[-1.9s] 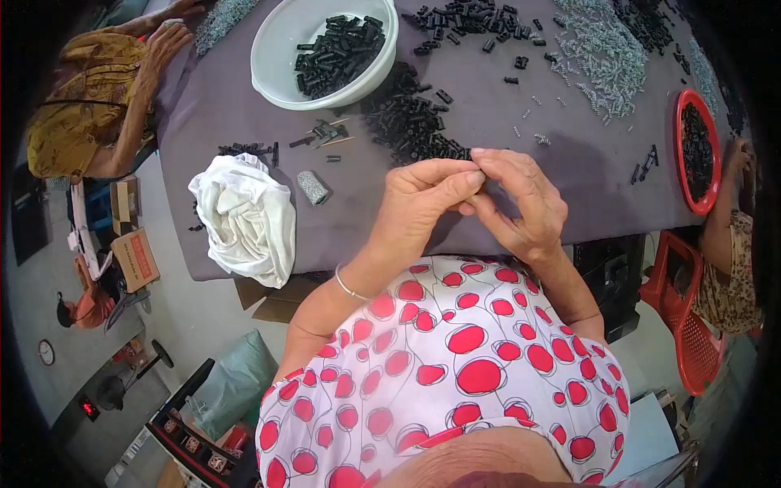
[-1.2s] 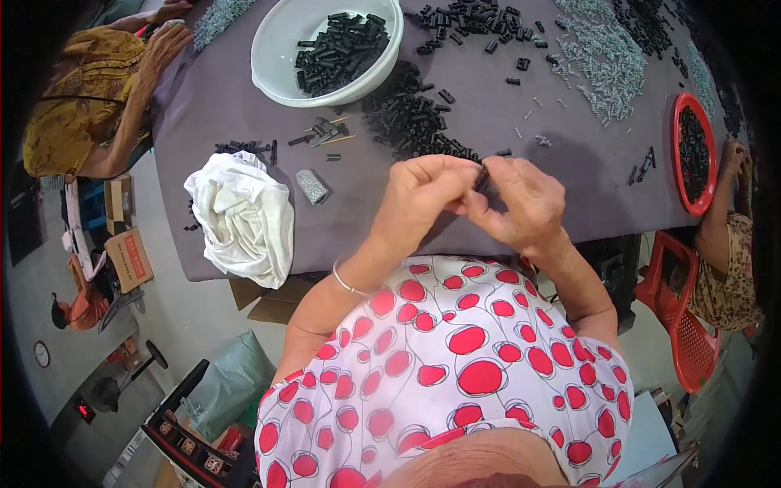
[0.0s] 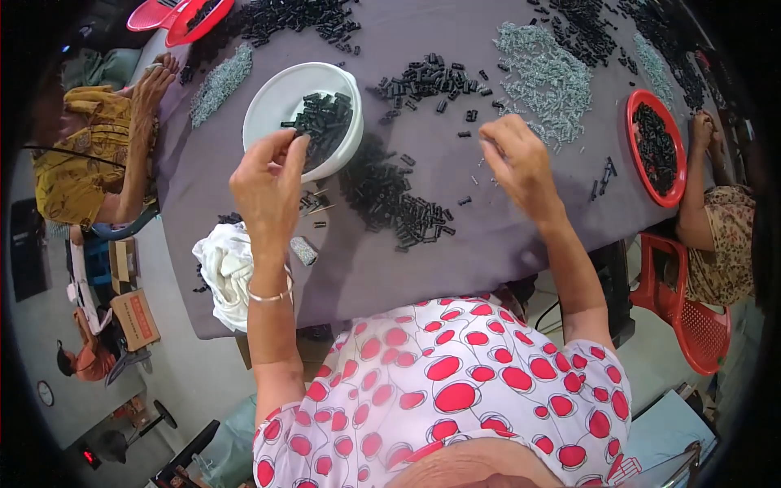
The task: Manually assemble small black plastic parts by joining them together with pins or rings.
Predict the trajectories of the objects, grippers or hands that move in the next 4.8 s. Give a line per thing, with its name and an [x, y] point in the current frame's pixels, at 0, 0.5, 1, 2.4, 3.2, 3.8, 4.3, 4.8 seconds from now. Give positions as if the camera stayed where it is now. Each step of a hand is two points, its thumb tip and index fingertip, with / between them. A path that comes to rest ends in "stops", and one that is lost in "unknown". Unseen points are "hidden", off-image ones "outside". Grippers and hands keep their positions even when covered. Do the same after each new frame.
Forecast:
black plastic tube: hidden hidden hidden hidden [436, 199] [443, 213] [448, 251] [427, 231]
left hand: [301, 142]/[293, 133] [385, 206]/[382, 195] [427, 243]/[426, 232] [424, 172]/[423, 159] [425, 201]/[429, 185] [429, 215]/[426, 191] [435, 252]/[446, 249] [414, 236]/[423, 230]
right hand: [488, 146]/[485, 133] [454, 112]/[455, 101] [445, 162]/[435, 150] [476, 187]/[477, 182] [466, 201]/[467, 193] [458, 215]/[455, 200] [457, 256]/[454, 241] [447, 190]/[445, 179]

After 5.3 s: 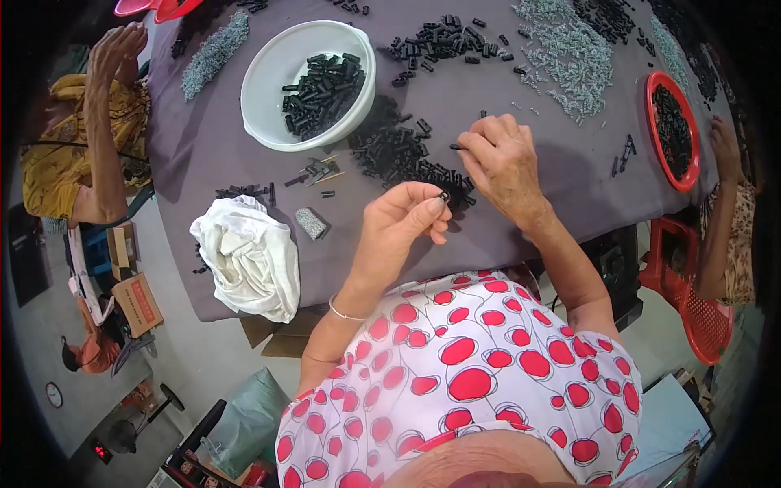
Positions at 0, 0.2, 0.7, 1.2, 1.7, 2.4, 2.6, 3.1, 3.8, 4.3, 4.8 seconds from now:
black plastic tube: [444, 196] [444, 195] [456, 194] [464, 197] [466, 202] [467, 195] [474, 195] [477, 201] [467, 195] [470, 198] [442, 203]
black plastic pin: [458, 146] [465, 154] [474, 186] [478, 193] [475, 198] hidden hidden hidden hidden hidden hidden
left hand: [433, 202]/[441, 195] [430, 198]/[439, 194] [445, 198]/[454, 193] [453, 204]/[459, 198] [457, 208]/[462, 204] [452, 197]/[464, 193] [457, 198]/[470, 192] [461, 199]/[474, 196] [456, 189]/[461, 189] [445, 192]/[464, 198] [431, 203]/[431, 199]
right hand: [465, 153]/[463, 143] [473, 158]/[471, 150] [483, 190]/[486, 178] [488, 194]/[489, 186] [486, 198]/[487, 191] [470, 212]/[474, 179] [470, 210]/[480, 179] [467, 211]/[479, 182] [461, 204]/[465, 175] [466, 203]/[481, 192] [466, 207]/[458, 169]

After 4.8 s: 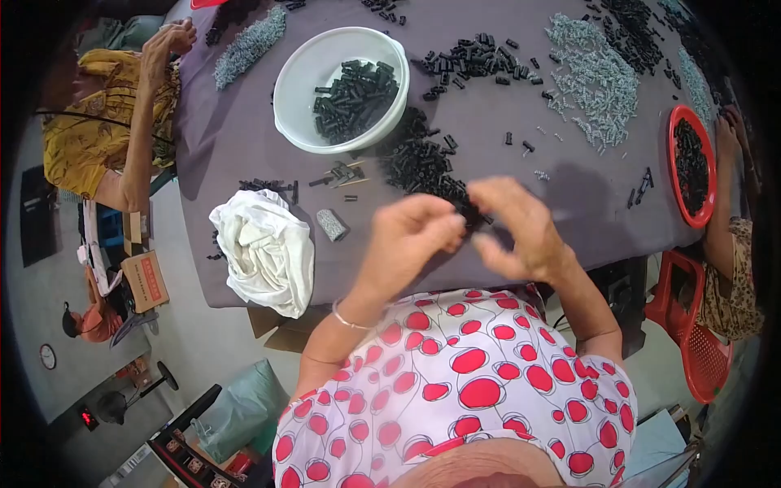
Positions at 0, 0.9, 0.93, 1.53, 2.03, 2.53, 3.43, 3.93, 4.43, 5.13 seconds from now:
black plastic tube: hidden hidden hidden hidden hidden hidden [487, 214] [465, 228] [480, 214] [480, 216]
black plastic pin: [528, 146] [528, 146] [528, 146] [528, 146] [528, 146] [528, 146] [528, 146] [529, 145] [507, 192] [500, 208]
left hand: [450, 218]/[451, 214] [365, 117]/[359, 108] [373, 126]/[369, 117] [483, 169]/[484, 157] [449, 198]/[458, 200] [462, 213]/[467, 202] [475, 219]/[484, 206] [455, 230]/[467, 224] [464, 217]/[477, 210] [463, 219]/[478, 212]
right hand: [483, 226]/[480, 188] [529, 188]/[528, 170] [538, 182]/[539, 168] [550, 152]/[552, 143] [550, 150]/[552, 147] [534, 159]/[537, 158] [517, 211]/[516, 205] [532, 154]/[534, 143] [516, 199]/[514, 183] [509, 215]/[513, 206]

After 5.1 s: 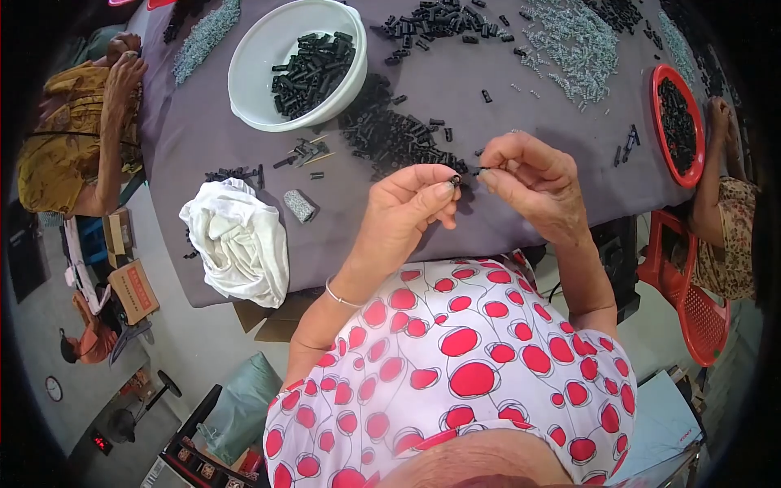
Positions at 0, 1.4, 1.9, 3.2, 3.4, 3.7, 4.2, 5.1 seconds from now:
black plastic tube: [455, 181] [453, 174] [460, 161] [464, 176] [462, 180] [460, 193] hidden hidden
black plastic pin: [476, 171] [458, 168] hidden hidden hidden hidden hidden hidden
left hand: [437, 186]/[453, 177] [446, 181]/[451, 168] [445, 164]/[461, 157] [441, 164]/[455, 171] [428, 167]/[452, 171] [447, 192]/[458, 194] [282, 78]/[266, 64] [451, 157]/[445, 150]
right hand: [487, 177]/[490, 168] [470, 174]/[472, 166] [458, 183]/[462, 146] [462, 179]/[472, 165] [462, 182]/[476, 171] [455, 198]/[464, 185] [474, 135]/[475, 127] [470, 59]/[471, 46]

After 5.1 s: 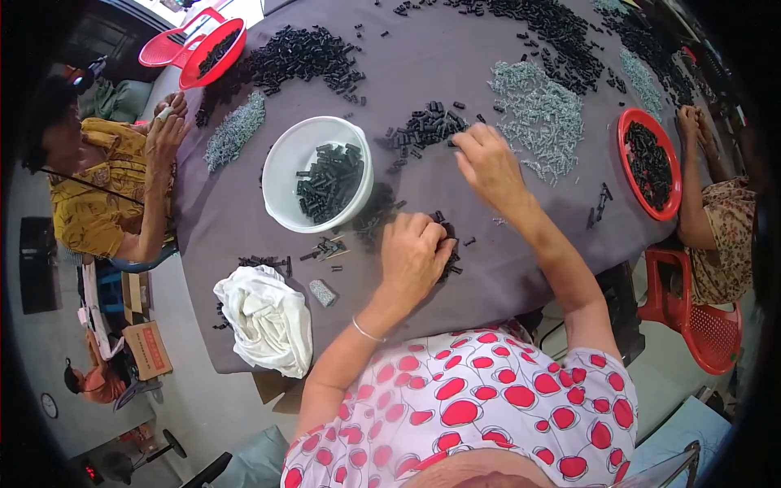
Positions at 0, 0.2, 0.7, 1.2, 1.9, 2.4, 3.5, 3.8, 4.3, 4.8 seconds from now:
black plastic tube: hidden hidden [452, 240] [453, 269] [448, 257] [451, 260] [421, 260] [441, 272] [448, 266] [454, 268]
black plastic pin: [469, 242] [469, 242] [469, 242] [469, 242] [469, 242] [469, 242] [469, 242] [469, 242] [471, 249] [458, 266]
left hand: [446, 245]/[441, 240] [442, 240]/[435, 228] [447, 246]/[450, 235] [441, 266]/[446, 259] [440, 263]/[443, 254] [446, 270]/[448, 258] [414, 265]/[425, 255] [431, 278]/[438, 269] [441, 272]/[447, 265] [445, 276]/[447, 268]
right hand: [456, 156]/[456, 145] [456, 149]/[458, 143] [459, 249]/[462, 233] [509, 217]/[512, 211] [496, 197]/[493, 190] [468, 254]/[467, 246] [492, 241]/[487, 229] [482, 246]/[478, 231] [478, 251]/[478, 242] [472, 267]/[465, 260]

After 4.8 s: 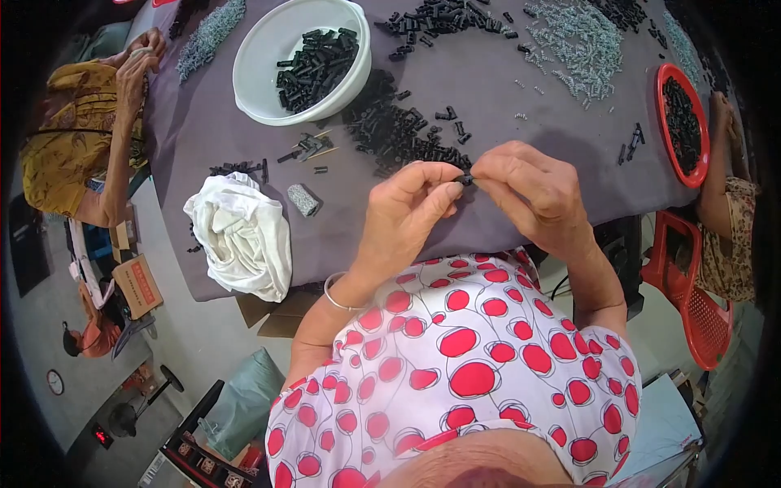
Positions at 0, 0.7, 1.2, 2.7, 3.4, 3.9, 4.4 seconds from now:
black plastic tube: [465, 181] [460, 176] [470, 159] [464, 181] hidden hidden hidden
left hand: [454, 189]/[456, 179] [454, 183]/[459, 174] [451, 164]/[466, 156] [443, 173]/[461, 181] [313, 77]/[302, 68] [308, 72]/[294, 60] [448, 147]/[445, 131]
right hand: [488, 181]/[482, 170] [476, 183]/[471, 168] [465, 181]/[473, 139] [465, 188]/[474, 173] [426, 137]/[411, 112] [464, 148]/[451, 126] [404, 70]/[390, 52]

